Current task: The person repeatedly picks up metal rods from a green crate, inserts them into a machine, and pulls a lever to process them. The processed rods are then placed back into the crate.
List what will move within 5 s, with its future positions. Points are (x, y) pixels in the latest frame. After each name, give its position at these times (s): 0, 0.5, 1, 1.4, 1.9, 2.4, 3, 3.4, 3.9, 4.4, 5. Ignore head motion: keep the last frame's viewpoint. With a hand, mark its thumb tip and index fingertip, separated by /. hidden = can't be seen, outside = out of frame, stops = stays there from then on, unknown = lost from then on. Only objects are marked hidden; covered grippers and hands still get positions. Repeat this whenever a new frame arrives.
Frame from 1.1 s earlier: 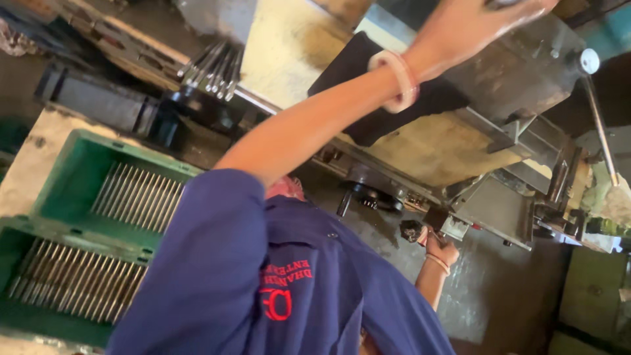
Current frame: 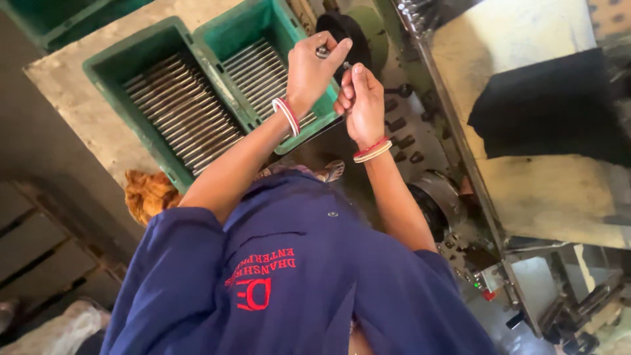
metal rod-holding tool: (322, 53) (272, 106) (228, 124) (225, 113) (125, 153) (119, 182) (149, 147) (161, 141) (250, 60) (307, 57) (298, 94)
shiny steel rod: (347, 67) (300, 83) (247, 121) (242, 122) (232, 118) (236, 122) hidden hidden hidden hidden hidden
shiny steel rod: hidden hidden hidden hidden hidden hidden hidden (197, 135) (255, 75) (340, 92) (362, 73)
left hand: (347, 43)/(333, 58) (304, 65)/(293, 84) (246, 107)/(237, 116) (197, 71)/(210, 88) (108, 140)/(116, 144) (113, 180)/(118, 181) (134, 139)/(140, 141) (148, 130)/(159, 133) (240, 54)/(250, 58) (328, 50)/(317, 49) (340, 63)/(325, 85)
right hand: (360, 65)/(348, 84) (302, 83)/(303, 85) (243, 121)/(256, 114) (239, 128)/(236, 117) (256, 116)/(252, 113) (244, 114)/(241, 104) (220, 141)/(216, 138) (215, 130)/(212, 126) (268, 84)/(275, 82) (336, 91)/(335, 99) (344, 95)/(346, 88)

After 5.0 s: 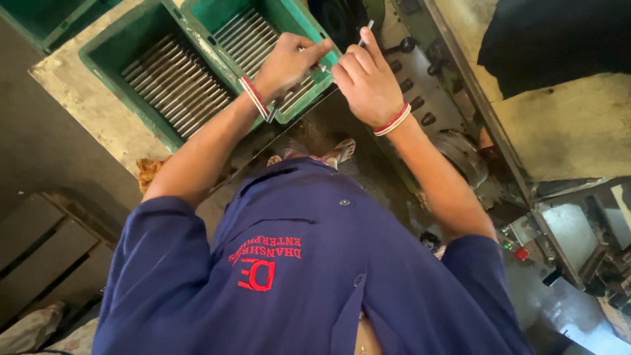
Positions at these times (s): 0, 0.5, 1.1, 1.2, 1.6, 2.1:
metal rod-holding tool: (289, 86) (289, 93) (309, 44) (276, 39) (204, 85) (243, 77)
shiny steel rod: (353, 49) (350, 61) (363, 78) (389, 96) (405, 206) (393, 193)
left hand: (327, 42)/(315, 70) (330, 47)/(316, 72) (307, 2)/(308, 15) outside/(271, 5) (178, 42)/(185, 45) (233, 31)/(234, 33)
right hand: (337, 78)/(338, 70) (335, 82)/(338, 81) (352, 71)/(366, 94) (378, 91)/(391, 112) (401, 190)/(401, 208) (386, 186)/(389, 191)

